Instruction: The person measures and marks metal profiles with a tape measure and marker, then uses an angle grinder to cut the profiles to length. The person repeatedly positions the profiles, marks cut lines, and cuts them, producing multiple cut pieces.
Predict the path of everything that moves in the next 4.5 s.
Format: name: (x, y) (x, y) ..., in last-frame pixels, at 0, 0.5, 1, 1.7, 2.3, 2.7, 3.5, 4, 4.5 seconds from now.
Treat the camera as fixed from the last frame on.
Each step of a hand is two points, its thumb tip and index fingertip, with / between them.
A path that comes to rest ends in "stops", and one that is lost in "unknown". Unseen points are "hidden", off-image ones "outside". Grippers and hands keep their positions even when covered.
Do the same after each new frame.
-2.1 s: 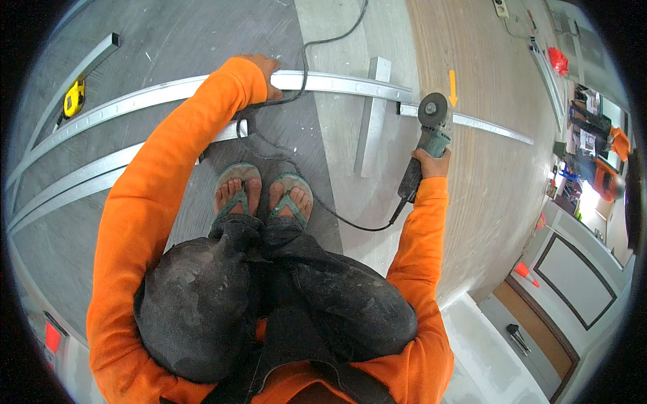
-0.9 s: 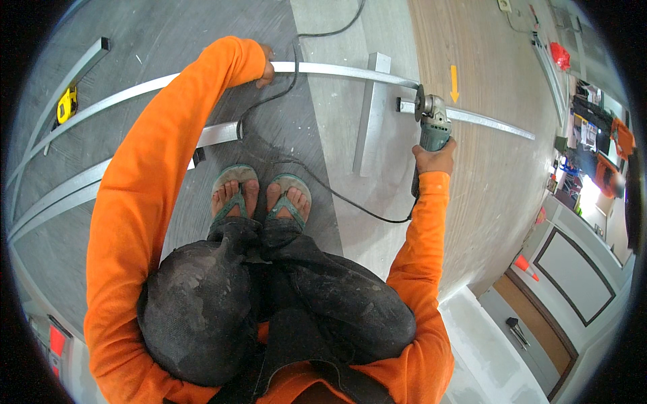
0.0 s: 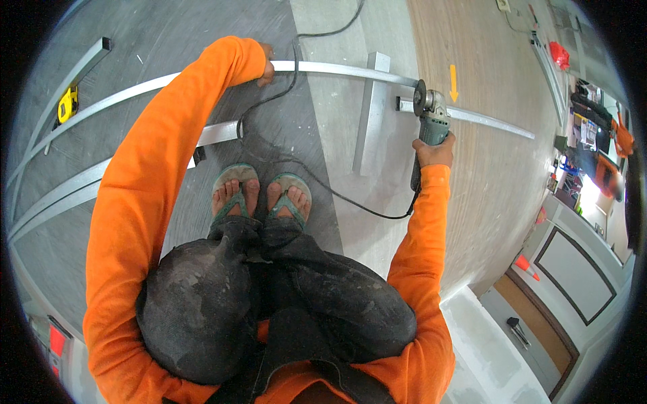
corded angle grinder: (432, 131) (401, 126) (392, 108) (410, 138) (400, 141) (387, 122) (412, 135) (429, 134) (436, 134)
long silver metal profile: (207, 72) (210, 68) (210, 68) (210, 68) (210, 68) (210, 68) (210, 68) (196, 72) (193, 72)
left hand: (259, 80)/(258, 72) (364, 191)/(352, 164) (348, 182)/(355, 139) (364, 192)/(367, 137) (351, 193)/(356, 136) (349, 173)/(340, 135) (355, 165)/(342, 127) (246, 75)/(239, 61) (247, 74)/(240, 61)
right hand: (419, 143)/(445, 135) (391, 127)/(391, 126) (404, 125)/(377, 107) (439, 160)/(403, 129) (427, 159)/(396, 130) (407, 128)/(384, 116) (401, 133)/(406, 130) (415, 143)/(433, 134) (423, 146)/(440, 136)

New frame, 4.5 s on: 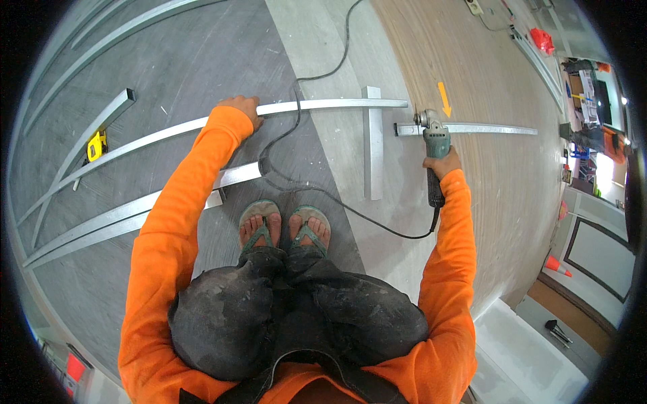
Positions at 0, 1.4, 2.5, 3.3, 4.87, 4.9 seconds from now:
long silver metal profile: (210, 121) (208, 119) (211, 112) (209, 111) (212, 106) (213, 106)
left hand: (258, 120)/(251, 109) (260, 120)/(250, 107) (257, 113)/(254, 96) (258, 112)/(255, 96) (263, 103)/(255, 95) (263, 103)/(255, 95)
right hand: (425, 162)/(440, 150) (429, 158)/(443, 143) (423, 149)/(437, 136) (423, 151)/(440, 137) (433, 153)/(453, 137) (434, 153)/(454, 137)

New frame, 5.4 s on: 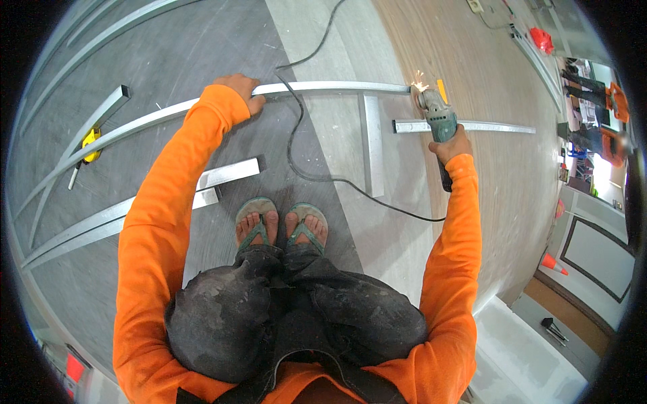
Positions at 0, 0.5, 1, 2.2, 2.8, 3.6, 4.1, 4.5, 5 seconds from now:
corded angle grinder: (441, 129) (444, 144) (436, 141) (450, 166) (450, 193) (415, 141) outside hidden (556, 42)
long silver metal profile: (205, 101) (209, 99) (211, 101) (144, 80) stops
left hand: (260, 99)/(252, 90) (256, 94)/(250, 91) (254, 97)/(254, 102) (210, 104)/(197, 91) (265, 210)/(261, 201) (396, 205)/(371, 183) (409, 55)/(389, 3) (255, 102)/(260, 92) unknown
right hand: (433, 145)/(453, 130) (433, 158)/(452, 146) (423, 153)/(441, 144) (444, 163)/(446, 162) (446, 187)/(439, 187) (411, 148)/(404, 140) outside unknown

